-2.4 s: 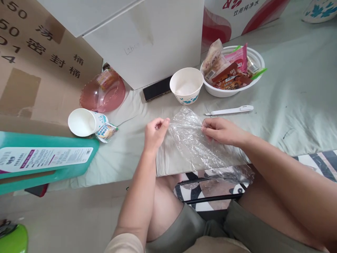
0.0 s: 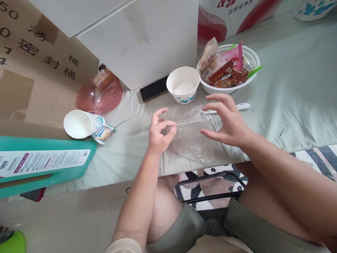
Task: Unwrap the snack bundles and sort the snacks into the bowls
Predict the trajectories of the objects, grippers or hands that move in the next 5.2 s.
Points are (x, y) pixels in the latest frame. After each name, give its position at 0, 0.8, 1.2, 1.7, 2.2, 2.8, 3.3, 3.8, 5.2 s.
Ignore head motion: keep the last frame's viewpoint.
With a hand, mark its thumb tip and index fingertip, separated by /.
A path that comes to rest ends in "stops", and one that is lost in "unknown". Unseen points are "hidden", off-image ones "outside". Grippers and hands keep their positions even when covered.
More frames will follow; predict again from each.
clear plastic wrap: (191, 135) (190, 119) (187, 123) (189, 120) (189, 123) (163, 112) (189, 90) (182, 83) (182, 83)
clear plastic wrap: (104, 134) (104, 134) (104, 134) (104, 134) (104, 134) (104, 134) (104, 134) hidden (179, 134)
green, blue and white snack packets: (104, 134) (104, 134) (104, 134) (104, 134) (104, 134) (104, 134) (104, 134) hidden (179, 132)
left hand: (176, 127)/(176, 127) (183, 126)/(181, 124) (176, 123)/(174, 120) (177, 125)/(173, 118) (185, 125)/(185, 120) (160, 113)/(156, 116) (199, 90)/(201, 86) (173, 64)/(173, 66) (184, 121)/(183, 120)
right hand: (200, 127)/(202, 118) (197, 118)/(199, 120) (198, 120)/(196, 116) (199, 119)/(203, 112) (189, 130)/(197, 131) (208, 117)/(209, 112) (216, 113)/(213, 111) (205, 119)/(203, 118) (196, 126)/(194, 125)

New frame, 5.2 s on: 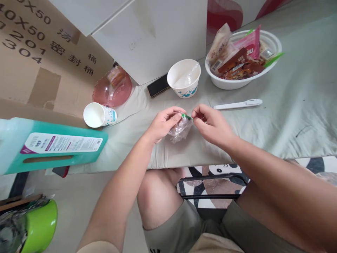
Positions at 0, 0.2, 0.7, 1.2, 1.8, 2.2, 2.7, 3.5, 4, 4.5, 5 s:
clear plastic wrap: (180, 128) (184, 117) (183, 110) (189, 110) (192, 109) (189, 111) (183, 112) (186, 115) (208, 111) (191, 87) (173, 101)
green, blue and white snack packets: (180, 126) (184, 115) (182, 109) (188, 109) (191, 108) (188, 110) (181, 110) (185, 112) (197, 126) (190, 114) (179, 111)
white utility knife: (238, 105) (238, 105) (224, 106) (218, 113) (204, 128) (203, 136) (201, 138) (232, 100) stops
left hand: (185, 115)/(185, 114) (176, 101)/(182, 104) (183, 106)/(176, 94) (192, 111)/(184, 98) (193, 110)/(189, 100) (190, 110)/(185, 101) (181, 107)/(175, 99) (179, 109)/(181, 98) (197, 119)/(201, 111) (184, 103)/(187, 98) (167, 102)/(176, 99)
right hand: (196, 121)/(194, 120) (209, 109)/(208, 106) (230, 107)/(223, 100) (211, 107)/(207, 114) (194, 113)/(194, 127) (190, 119)/(195, 133) (187, 125)/(194, 139) (213, 116)/(210, 99) (226, 91)/(226, 99) (201, 122)/(201, 112) (200, 130)/(193, 133)

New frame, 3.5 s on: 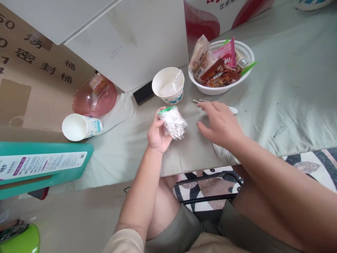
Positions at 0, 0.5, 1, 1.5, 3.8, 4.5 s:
clear plastic wrap: (173, 123) (193, 120) (175, 96) (159, 110) (146, 128) (141, 125)
green, blue and white snack packets: (172, 121) (185, 134) (177, 122) (167, 119) (176, 130) (180, 122)
left hand: (165, 119)/(167, 107) (183, 128)/(187, 120) (169, 114)/(172, 107) (154, 111)/(162, 108) (118, 116)/(133, 109) (112, 117)/(117, 110)
right hand: (199, 123)/(195, 106) (208, 101)/(209, 108) (187, 131)/(187, 121) (187, 140)/(181, 144) (177, 125)/(176, 122) (181, 115)/(178, 115)

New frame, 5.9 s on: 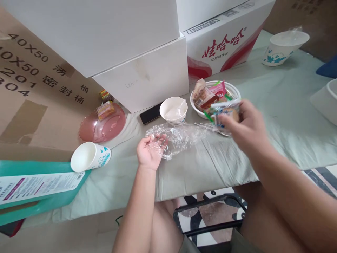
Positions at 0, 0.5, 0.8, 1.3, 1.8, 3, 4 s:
clear plastic wrap: (176, 138) (177, 140) (176, 143) (172, 171) (194, 153) (187, 161) (177, 162)
green, blue and white snack packets: (224, 115) (216, 89) (222, 89) stops
left hand: (151, 137)/(150, 142) (150, 137)/(148, 144) (149, 137)/(148, 147) (137, 143)/(142, 161) (163, 138)/(162, 134) (168, 153)/(163, 141) (148, 141)/(145, 137)
right hand: (218, 115)/(222, 109) (215, 79)/(213, 76) (239, 86)/(237, 85) (186, 146)/(188, 148) (217, 129)/(222, 120) (205, 168)/(195, 169) (214, 179)/(200, 176)

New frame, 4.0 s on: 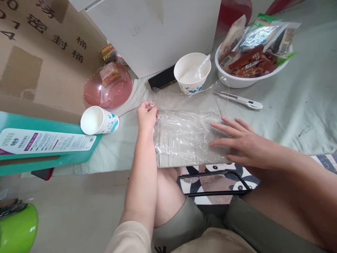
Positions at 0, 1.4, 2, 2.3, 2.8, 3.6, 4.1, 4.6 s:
clear plastic wrap: (187, 132) (197, 129) (193, 122) (194, 120) (191, 119) (189, 122) stops
left hand: (156, 109)/(153, 105) (157, 138)/(160, 139) (148, 123)/(154, 130) (159, 129)/(156, 129) (161, 125)/(152, 115) (147, 123)/(150, 120) (156, 125)/(151, 115) (155, 126)/(152, 119)
right hand: (226, 151)/(211, 147) (234, 114)/(240, 126) (232, 98)/(235, 105) (235, 96)/(239, 102) (233, 105)/(237, 90) (229, 109)/(228, 102) (222, 109)/(219, 104) (224, 110)/(219, 106)

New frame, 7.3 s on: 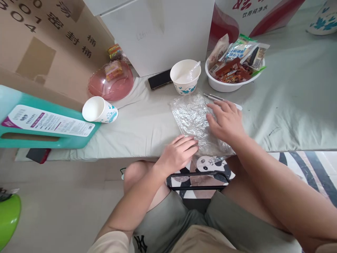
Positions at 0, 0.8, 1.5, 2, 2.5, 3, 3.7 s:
clear plastic wrap: (196, 123) (187, 115) (189, 120) (188, 114) (189, 117) (187, 117) (182, 107)
left hand: (192, 154)/(200, 150) (171, 115)/(173, 118) (185, 125)/(188, 116) (177, 123)/(180, 122) (175, 117)/(170, 107) (183, 129)/(189, 120) (187, 115)/(188, 117)
right hand: (208, 113)/(205, 106) (197, 115)/(199, 101) (186, 134)/(184, 114) (194, 123)/(193, 115) (204, 120)/(207, 103) (191, 130)/(185, 116) (197, 119)/(194, 106)

